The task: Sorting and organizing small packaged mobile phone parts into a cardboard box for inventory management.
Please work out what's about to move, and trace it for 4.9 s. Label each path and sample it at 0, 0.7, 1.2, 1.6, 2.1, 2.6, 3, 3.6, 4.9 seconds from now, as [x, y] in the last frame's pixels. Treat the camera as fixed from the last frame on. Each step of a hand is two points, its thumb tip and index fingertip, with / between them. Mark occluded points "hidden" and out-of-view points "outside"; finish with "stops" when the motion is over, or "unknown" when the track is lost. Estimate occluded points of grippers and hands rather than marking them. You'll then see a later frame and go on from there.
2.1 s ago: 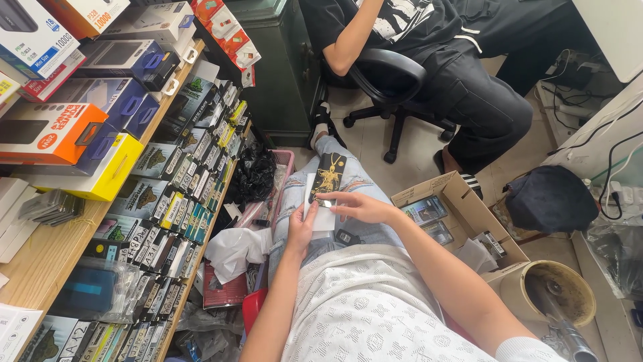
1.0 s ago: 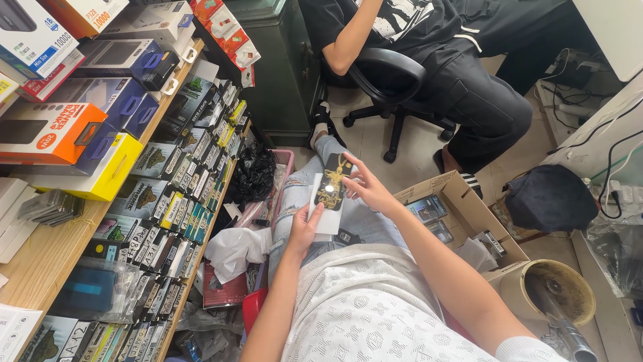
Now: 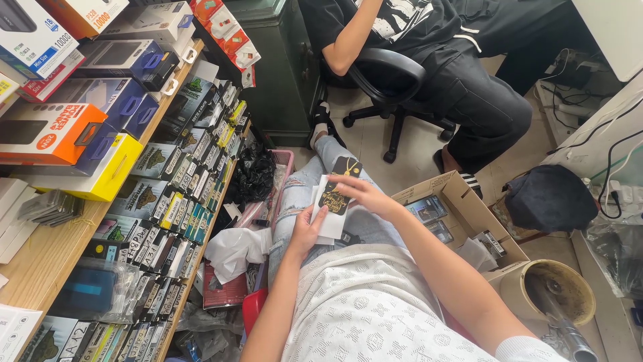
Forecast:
black screen protector with gold warrior print: [341, 187] [339, 182] [342, 187] [336, 181] [336, 183] [339, 181] [330, 195] [343, 167] [342, 170]
white translucent protective sleeve: [330, 217] [329, 217] [331, 218] [326, 215] [327, 216] [334, 216] [330, 231] stops
white translucent protective sleeve: hidden hidden hidden hidden hidden [323, 240] [311, 192] [315, 194] hidden
left hand: [331, 205]/[335, 211] [328, 205]/[333, 209] [332, 204]/[335, 210] [325, 202]/[329, 209] [326, 202]/[329, 210] [328, 202]/[333, 204] [318, 199]/[328, 203] [327, 203]/[332, 207] [323, 200]/[331, 208]
right hand: [339, 181]/[330, 171] [328, 209]/[316, 201] [344, 177]/[346, 152] [330, 208]/[317, 196] [348, 174]/[355, 150] [342, 181]/[338, 175] [336, 192]/[331, 188] [344, 175]/[346, 165] [343, 178]/[343, 169]

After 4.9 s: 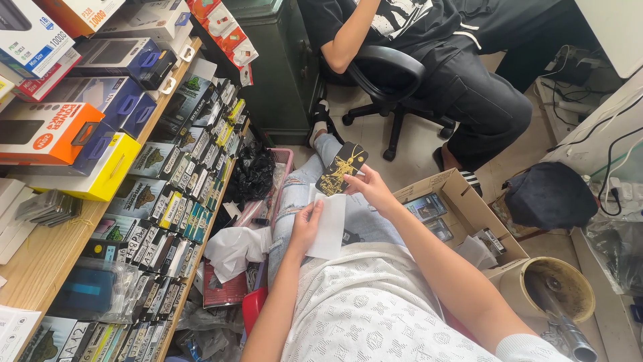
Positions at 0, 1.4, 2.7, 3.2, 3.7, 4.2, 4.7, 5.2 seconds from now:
white translucent protective sleeve: [328, 226] [334, 224] [332, 215] [334, 202] [350, 181] [450, 196] [460, 251] [464, 254]
white translucent protective sleeve: hidden hidden [314, 194] [319, 232] [323, 216] stops
right hand: [343, 177]/[342, 168] [340, 184]/[336, 172] [343, 182]/[341, 164] [341, 182]/[338, 171] [370, 161]/[371, 155] [466, 194]/[472, 193] [467, 249]/[471, 246] [468, 261]/[475, 256]

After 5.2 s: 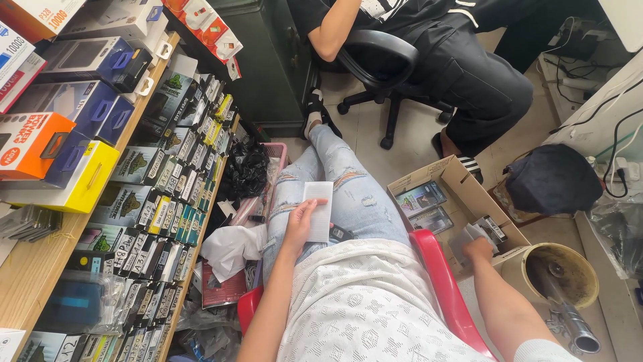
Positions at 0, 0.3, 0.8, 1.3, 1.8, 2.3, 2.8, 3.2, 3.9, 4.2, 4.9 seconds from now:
left hand: [319, 201]/[333, 200] [320, 202]/[333, 201] [322, 210]/[332, 199] [327, 211]/[317, 185] [330, 209]/[310, 180] [331, 206]/[328, 198] [335, 208]/[332, 207] [334, 206]/[330, 209] [323, 197]/[326, 207] [323, 198]/[324, 207] [314, 198]/[317, 203]
right hand: [470, 248]/[477, 243] [469, 251]/[481, 240] [457, 201]/[466, 196] [332, 172]/[331, 165] [330, 177]/[326, 176] [330, 180]/[329, 186] [341, 165]/[338, 170] [347, 156]/[347, 162] [344, 159]/[344, 163] [343, 163]/[344, 144] [317, 195]/[303, 191]

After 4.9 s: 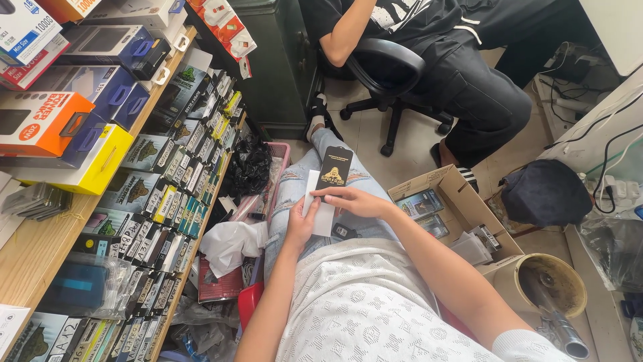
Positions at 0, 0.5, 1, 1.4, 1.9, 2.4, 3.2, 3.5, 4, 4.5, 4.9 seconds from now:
right hand: [324, 194]/[310, 189] [332, 180]/[324, 163] [331, 183]/[321, 170] [330, 185]/[321, 169] [335, 176]/[329, 161] [326, 190]/[315, 180] [339, 173]/[332, 161] [343, 172]/[347, 144] [325, 205]/[312, 194] [340, 173]/[340, 151] [324, 203]/[311, 192]

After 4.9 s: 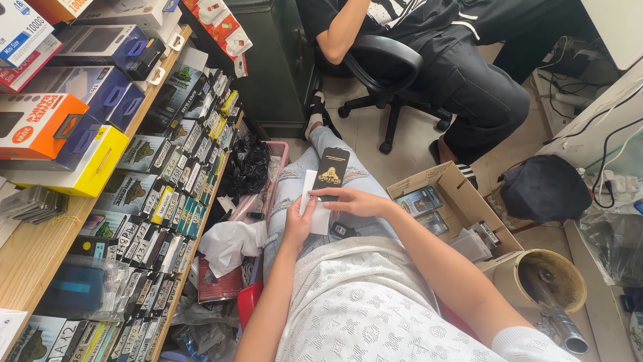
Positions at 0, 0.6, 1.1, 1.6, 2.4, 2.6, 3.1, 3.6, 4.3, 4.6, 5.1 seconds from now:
white translucent protective sleeve: [318, 209] [319, 209] [317, 219] [324, 220] [323, 219] [322, 220] [321, 219] [322, 220] [316, 217] [320, 218] [313, 189]
black screen protector with gold ape logo: [331, 175] [329, 174] [325, 181] [337, 157] [345, 153] [337, 160] [329, 171] [332, 176] hidden hidden hidden
left hand: [317, 196]/[320, 201] [321, 194]/[322, 198] [307, 198]/[315, 204] [323, 195]/[328, 204] [323, 195]/[327, 202] [319, 194]/[324, 200] [318, 193]/[324, 202] [320, 194]/[325, 203] [310, 194]/[317, 197] [314, 194]/[321, 196] [308, 169]/[310, 169]
right hand: [323, 202]/[310, 191] [334, 176]/[332, 164] [332, 180]/[328, 174] [336, 168]/[340, 154] [344, 163]/[347, 149] [337, 172]/[338, 155] [334, 179]/[331, 167] [336, 178]/[338, 149] [327, 200]/[319, 187] [330, 194]/[324, 186] [415, 110]/[412, 108]

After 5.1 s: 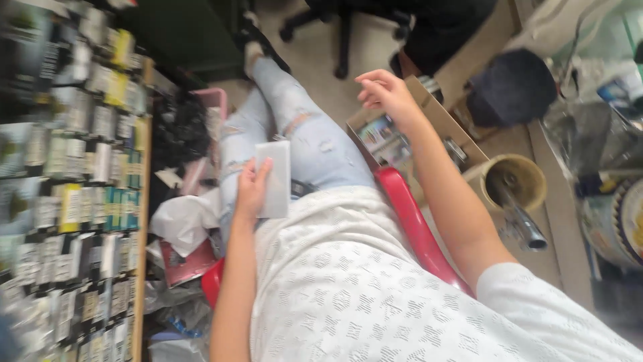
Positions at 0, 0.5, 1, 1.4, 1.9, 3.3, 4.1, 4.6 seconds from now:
white translucent protective sleeve: [272, 180] [270, 176] [287, 201] stops
left hand: [264, 158]/[266, 158] [268, 161]/[270, 158] [288, 180]/[289, 175] stops
right hand: [372, 82]/[369, 80] [425, 151]/[433, 143] [433, 201]/[445, 188] [441, 207]/[444, 198] [433, 212]/[450, 200] [428, 212]/[449, 204] [435, 212]/[452, 203] [435, 212]/[439, 204]

